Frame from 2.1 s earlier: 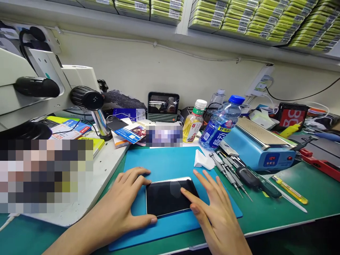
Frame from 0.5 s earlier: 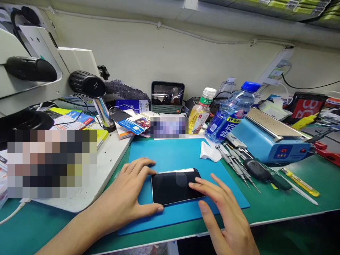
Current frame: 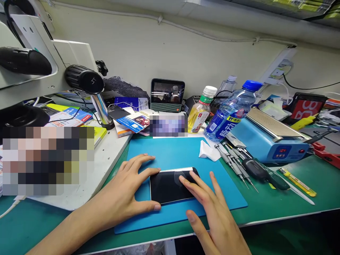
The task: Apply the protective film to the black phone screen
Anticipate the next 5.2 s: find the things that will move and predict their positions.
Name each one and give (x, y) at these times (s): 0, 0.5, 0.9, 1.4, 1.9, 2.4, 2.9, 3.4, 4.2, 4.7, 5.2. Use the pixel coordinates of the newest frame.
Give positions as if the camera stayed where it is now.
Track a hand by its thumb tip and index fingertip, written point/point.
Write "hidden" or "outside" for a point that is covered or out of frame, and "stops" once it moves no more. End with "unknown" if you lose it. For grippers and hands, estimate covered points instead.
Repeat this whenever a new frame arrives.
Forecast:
right hand: (187, 208)/(185, 180) (197, 219)/(189, 189) (177, 205)/(177, 176) (177, 205)/(174, 178) (182, 209)/(181, 179) (177, 215)/(178, 183) (172, 215)/(174, 185) (174, 211)/(175, 182) (178, 191)/(174, 170) (181, 200)/(177, 172) (178, 216)/(176, 184)

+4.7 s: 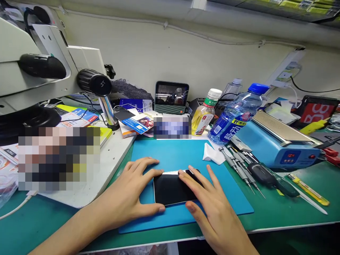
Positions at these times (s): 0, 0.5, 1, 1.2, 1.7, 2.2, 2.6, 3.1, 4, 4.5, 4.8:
right hand: (184, 203)/(180, 174) (181, 220)/(180, 187) (192, 192)/(191, 170) (183, 199)/(179, 172) (182, 198)/(182, 171) (194, 185)/(187, 172) (193, 185)/(187, 171) (191, 186)/(187, 171) (182, 196)/(182, 169) (181, 198)/(179, 172) unknown

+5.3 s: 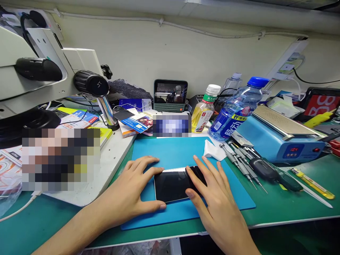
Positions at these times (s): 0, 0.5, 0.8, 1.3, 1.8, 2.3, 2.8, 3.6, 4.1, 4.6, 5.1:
right hand: (186, 190)/(185, 167) (178, 209)/(177, 174) (180, 209)/(177, 175) (183, 194)/(178, 170) (191, 185)/(185, 166) (181, 197)/(181, 168) (199, 186)/(189, 172) (181, 202)/(181, 173) (188, 185)/(186, 170) (182, 207)/(176, 180) (190, 185)/(187, 172)

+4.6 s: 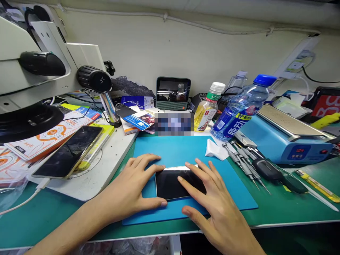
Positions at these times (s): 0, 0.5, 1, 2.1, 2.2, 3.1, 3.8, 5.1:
right hand: (183, 205)/(178, 178) (191, 184)/(189, 170) (201, 189)/(194, 180) (194, 190)/(189, 172) (190, 191)/(186, 170) (185, 204)/(182, 177) (184, 206)/(184, 173) (184, 199)/(183, 169)

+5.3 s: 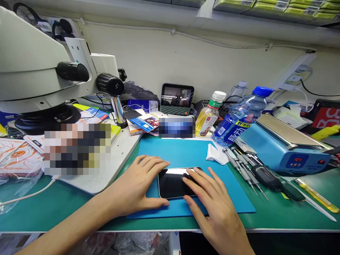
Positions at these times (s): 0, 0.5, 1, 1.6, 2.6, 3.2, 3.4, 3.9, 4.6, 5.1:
left hand: (168, 201)/(171, 166) (153, 168)/(164, 163) (158, 174)/(166, 172) (158, 178)/(168, 169) (150, 179)/(167, 166) (151, 180)/(168, 167) (151, 181)/(167, 167) (160, 196)/(170, 174) (161, 195)/(169, 172) (161, 193)/(169, 169)
right hand: (189, 196)/(184, 179) (174, 195)/(165, 191) (172, 199)/(165, 195) (172, 203)/(164, 195) (171, 206)/(160, 187) (170, 203)/(160, 186) (171, 204)/(160, 187) (169, 203)/(161, 185) (168, 202)/(161, 187) (186, 193)/(185, 165)

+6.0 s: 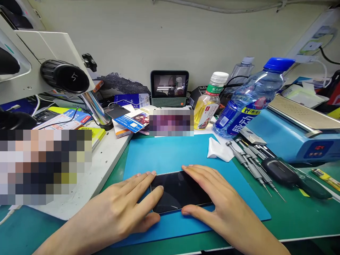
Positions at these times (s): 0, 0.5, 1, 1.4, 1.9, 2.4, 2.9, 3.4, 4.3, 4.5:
left hand: (154, 207)/(159, 190) (155, 212)/(158, 196) (155, 209)/(156, 197) (158, 213)/(152, 199) (156, 209)/(151, 200) (154, 204)/(150, 192) (152, 208)/(147, 190) (154, 207)/(150, 189) stops

